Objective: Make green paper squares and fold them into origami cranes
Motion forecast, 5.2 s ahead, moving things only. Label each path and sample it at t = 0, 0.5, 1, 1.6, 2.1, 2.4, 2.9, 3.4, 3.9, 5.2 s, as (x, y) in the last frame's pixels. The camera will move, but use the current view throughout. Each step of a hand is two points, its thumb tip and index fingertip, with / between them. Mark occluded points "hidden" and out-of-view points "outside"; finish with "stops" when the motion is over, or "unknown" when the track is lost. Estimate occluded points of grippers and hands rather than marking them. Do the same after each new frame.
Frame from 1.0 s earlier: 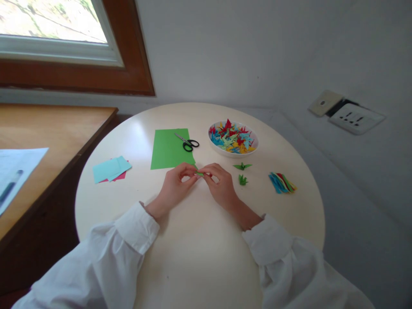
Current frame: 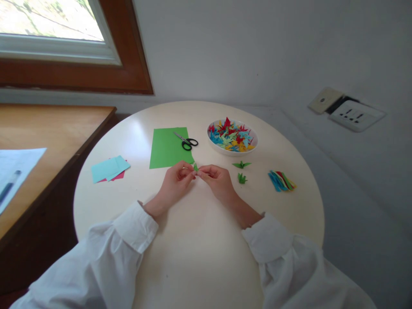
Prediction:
right hand: (197, 173)/(197, 173) (196, 173)/(199, 173) (198, 172)/(199, 172) (199, 172)/(199, 172) (199, 171)/(199, 171) (196, 173)/(196, 172) (194, 176)/(195, 178) (193, 177)/(192, 179) (195, 177)/(198, 182) (197, 174)/(198, 172)

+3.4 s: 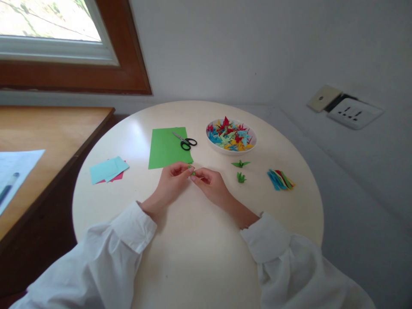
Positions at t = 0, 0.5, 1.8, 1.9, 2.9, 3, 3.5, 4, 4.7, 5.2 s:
left hand: (196, 170)/(193, 171) (196, 171)/(192, 174) (197, 172)/(198, 171) (197, 172)/(199, 169) (195, 173)/(194, 176) (196, 173)/(194, 177) (199, 174)/(192, 176) (196, 174)/(189, 179) (196, 169)/(195, 172) (197, 172)/(196, 176)
right hand: (191, 177)/(191, 179) (194, 177)/(196, 182) (195, 174)/(196, 172) (195, 173)/(195, 172) (198, 172)/(196, 173) (198, 172)/(197, 172) (197, 172)/(197, 174) (197, 172)/(197, 173) (197, 173)/(198, 170) (199, 174)/(193, 168)

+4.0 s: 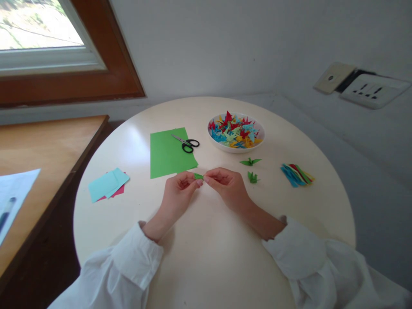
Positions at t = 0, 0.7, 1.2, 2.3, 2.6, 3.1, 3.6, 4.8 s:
left hand: (204, 181)/(197, 188) (204, 177)/(203, 179) (205, 180)/(204, 184) (205, 180)/(203, 185) (207, 181)/(207, 182) (206, 181)/(204, 180) stops

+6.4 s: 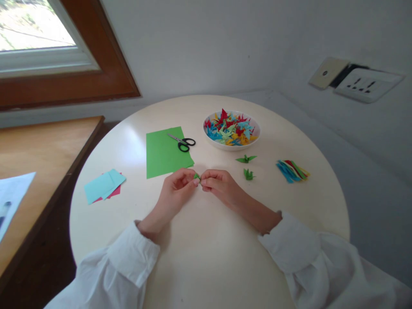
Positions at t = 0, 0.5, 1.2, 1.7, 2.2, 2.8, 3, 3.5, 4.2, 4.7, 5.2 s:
left hand: (200, 180)/(197, 181) (200, 180)/(198, 180) (201, 180)/(194, 183) (201, 180)/(195, 182) (200, 180)/(197, 180) (199, 176)/(194, 179) (199, 176)/(193, 178) (199, 178)/(197, 179) (198, 176)/(195, 180) (198, 179)/(196, 181) (195, 173)/(195, 180)

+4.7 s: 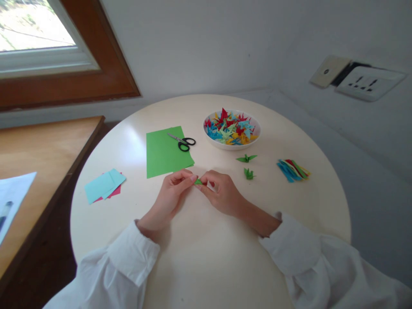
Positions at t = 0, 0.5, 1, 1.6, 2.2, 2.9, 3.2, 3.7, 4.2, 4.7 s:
right hand: (198, 185)/(202, 191) (196, 185)/(199, 190) (197, 183)/(201, 192) (197, 184)/(200, 191) (196, 185)/(199, 193) (197, 186)/(197, 192) (198, 187)/(197, 191) (197, 189)/(196, 193) (197, 189)/(196, 193) (200, 180)/(204, 176)

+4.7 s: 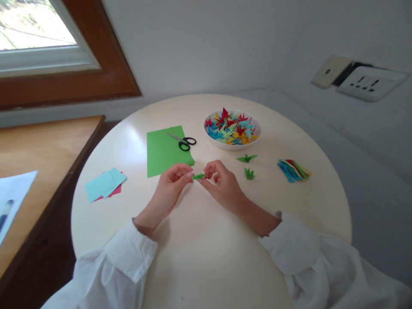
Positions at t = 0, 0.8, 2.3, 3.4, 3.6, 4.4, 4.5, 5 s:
left hand: (197, 174)/(192, 174) (192, 171)/(183, 174) (191, 171)/(182, 173) (192, 171)/(187, 175) (196, 172)/(189, 177) (197, 173)/(190, 184) stops
right hand: (200, 179)/(204, 176) (198, 181)/(199, 186) (202, 184)/(202, 185) (203, 183)/(204, 186) (203, 183)/(204, 185) (201, 183)/(205, 188) (200, 182)/(204, 188) (199, 181)/(199, 189)

